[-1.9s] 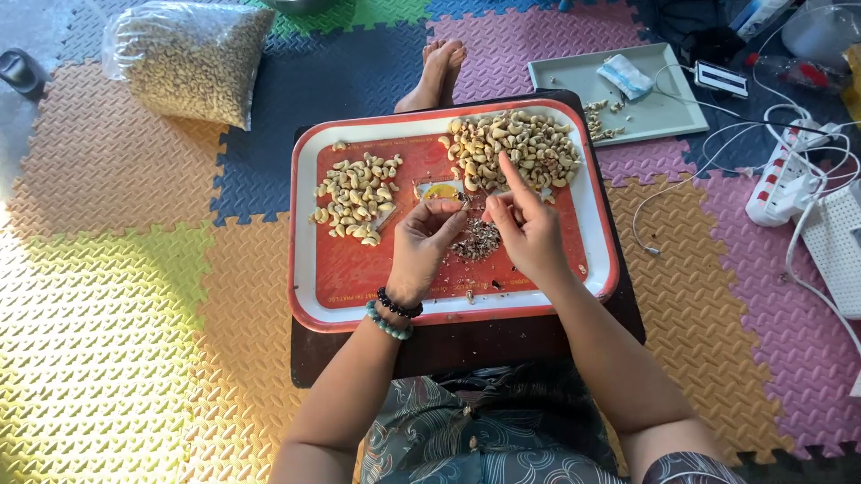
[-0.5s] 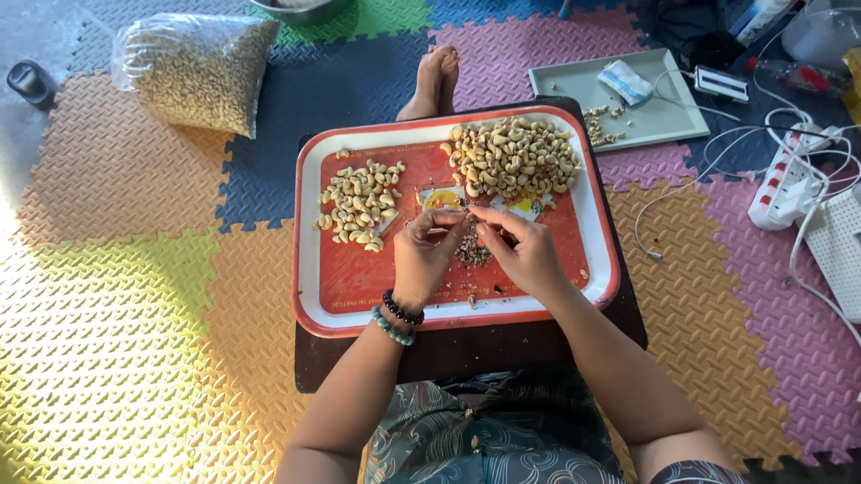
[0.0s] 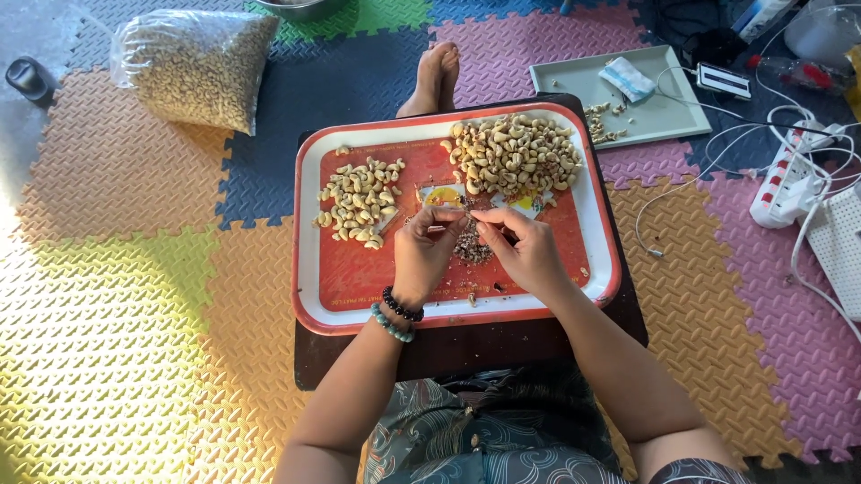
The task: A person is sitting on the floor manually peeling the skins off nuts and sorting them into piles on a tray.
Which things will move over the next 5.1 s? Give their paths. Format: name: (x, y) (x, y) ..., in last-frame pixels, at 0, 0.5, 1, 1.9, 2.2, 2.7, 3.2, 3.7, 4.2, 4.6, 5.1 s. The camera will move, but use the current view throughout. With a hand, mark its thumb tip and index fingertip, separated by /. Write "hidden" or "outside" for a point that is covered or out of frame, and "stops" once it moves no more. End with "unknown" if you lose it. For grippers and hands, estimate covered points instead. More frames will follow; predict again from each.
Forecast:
small black-handled peeling knife: (504, 233) (507, 228) (501, 233) (502, 232) (504, 229) (490, 276) (505, 234) (516, 225) stops
cashew nut: (468, 214) (471, 214) (467, 215) (469, 216) (471, 218) (390, 189) hidden hidden hidden hidden hidden
cashew nut: hidden hidden hidden hidden hidden (470, 295) (474, 230) (479, 222) (483, 225) (479, 223) (478, 219)
left hand: (465, 219)/(461, 220) (467, 216)/(462, 208) (462, 216)/(461, 208) (469, 219)/(468, 214) (472, 223)/(468, 214) (385, 199)/(385, 172) (464, 226)/(469, 224) (473, 224)/(475, 220) (479, 235)/(476, 227) (477, 233)/(474, 225) (476, 228)/(474, 221)
right hand: (478, 222)/(472, 215) (482, 223)/(475, 214) (473, 226)/(468, 211) (475, 220)/(469, 211) (478, 221)/(472, 215) (489, 298)/(452, 263) (478, 239)/(477, 201) (483, 227)/(493, 185) (489, 230)/(500, 181) (479, 231)/(499, 172) (490, 215)/(517, 157)

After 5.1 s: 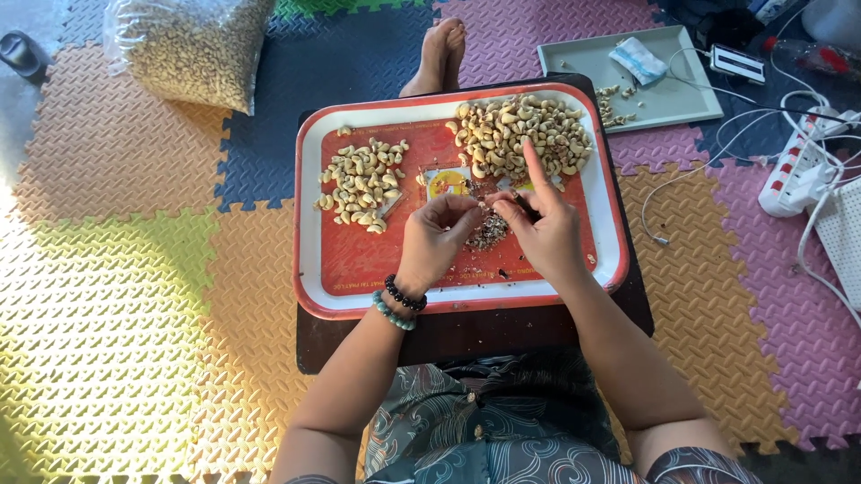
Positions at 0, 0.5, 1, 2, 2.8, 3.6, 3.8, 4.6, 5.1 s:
small black-handled peeling knife: (526, 207) (521, 212) (526, 207) (525, 211) (510, 220) stops
left hand: (480, 214)/(479, 206) (478, 211)/(479, 204) (481, 217)/(483, 210) (466, 201)/(471, 198) (465, 200)/(467, 189) (473, 206)/(472, 195) (467, 203)/(468, 192) (466, 202)/(466, 197) (473, 208)/(473, 200)
right hand: (496, 200)/(525, 140) (484, 210)/(516, 146) (488, 221)/(502, 164) (490, 210)/(508, 155) (480, 208)/(474, 186) (483, 205)/(474, 193) (484, 206)/(473, 186) (484, 206)/(475, 187) (484, 205)/(476, 194)

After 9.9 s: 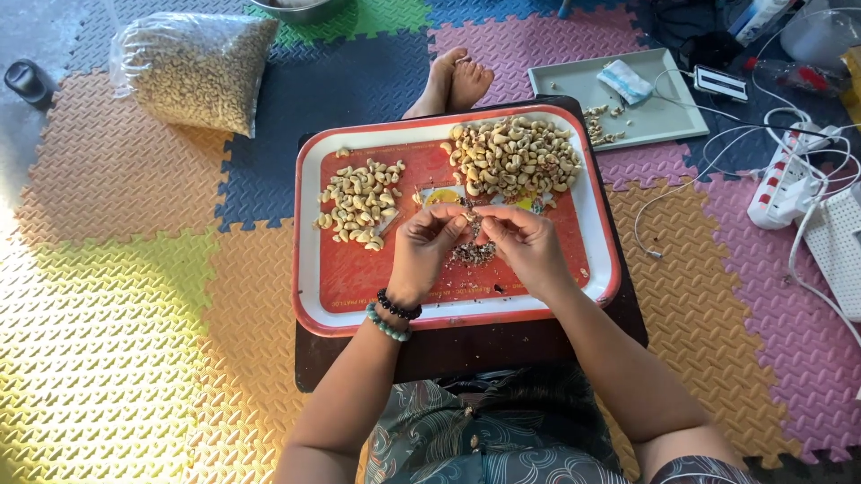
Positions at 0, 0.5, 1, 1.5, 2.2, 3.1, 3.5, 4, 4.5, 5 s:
small black-handled peeling knife: (511, 233) (506, 239) (505, 239) (506, 235) (506, 238) (517, 230) (574, 191) (533, 207) (524, 214) (523, 220)
cashew nut: (470, 215) (464, 217) (465, 213) (462, 210) (464, 217) (471, 215) (395, 194) hidden hidden hidden
left hand: (462, 216)/(464, 212) (463, 219)/(465, 209) (465, 220)/(463, 213) (456, 216)/(459, 206) (459, 218)/(465, 207) (464, 218)/(470, 206) (407, 193)/(395, 167) (490, 247)/(486, 211) (479, 233)/(481, 211) (459, 215)/(462, 204)
right hand: (485, 222)/(476, 212) (474, 228)/(470, 211) (481, 222)/(472, 209) (480, 226)/(473, 206) (479, 225)/(473, 205) (487, 219)/(480, 203) (557, 187)/(567, 143) (525, 209)/(505, 168) (502, 212)/(497, 173) (508, 206)/(496, 177)

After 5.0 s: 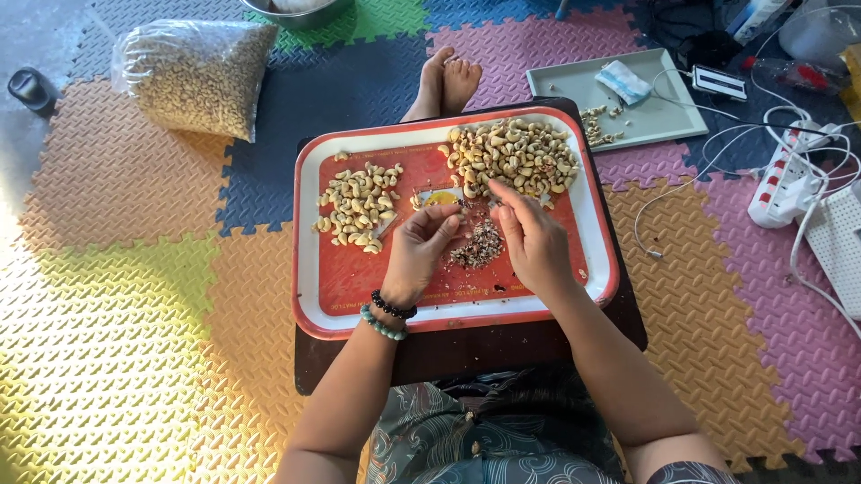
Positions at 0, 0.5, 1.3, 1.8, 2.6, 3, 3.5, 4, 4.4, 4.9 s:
small black-handled peeling knife: (518, 222) (503, 237) stops
left hand: (454, 218)/(458, 207) (458, 223)/(459, 208) (458, 222)/(460, 211) (465, 226)/(462, 214) stops
right hand: (503, 208)/(490, 179) (477, 224)/(467, 203) (477, 222)/(468, 205) (480, 220)/(471, 207) (472, 228)/(462, 212) stops

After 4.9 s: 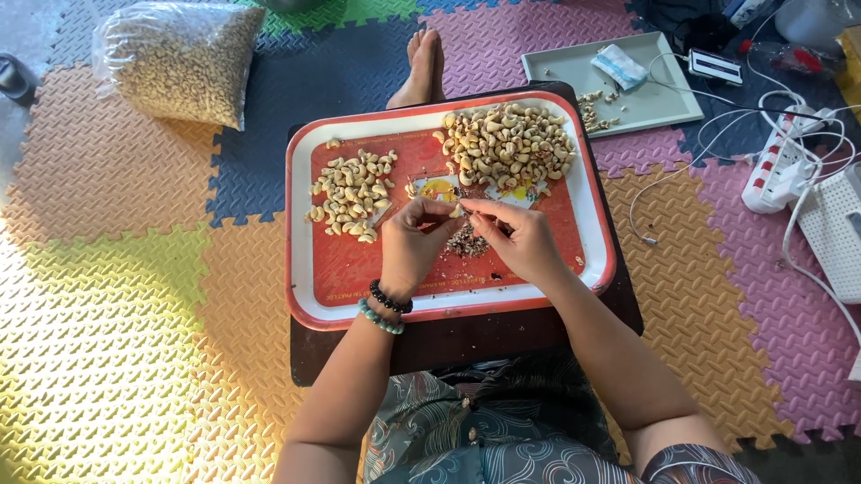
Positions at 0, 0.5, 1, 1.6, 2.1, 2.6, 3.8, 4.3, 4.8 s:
small black-handled peeling knife: (502, 226) (589, 174) (546, 196) (509, 214) (533, 196) (515, 213) (519, 219) (504, 227) (502, 229)
cashew nut: (456, 210) (406, 192) hidden hidden hidden hidden hidden hidden hidden
cashew nut: hidden hidden (521, 197) (473, 217) (411, 193) hidden hidden hidden hidden
cashew nut: hidden hidden hidden hidden hidden (488, 204) (461, 208) stops
left hand: (464, 220)/(452, 209) (407, 194)/(403, 179) (463, 218)/(464, 204) (470, 226)/(474, 213) (415, 197)/(414, 174) (457, 223)/(462, 210) (459, 218)/(463, 198) stops
right hand: (474, 216)/(464, 200) (573, 167)/(594, 129) (527, 201)/(530, 155) (478, 227)/(489, 171) (524, 195)/(514, 143) (485, 211)/(493, 175) (497, 205)/(483, 179) (478, 215)/(467, 195) (474, 216)/(461, 199)

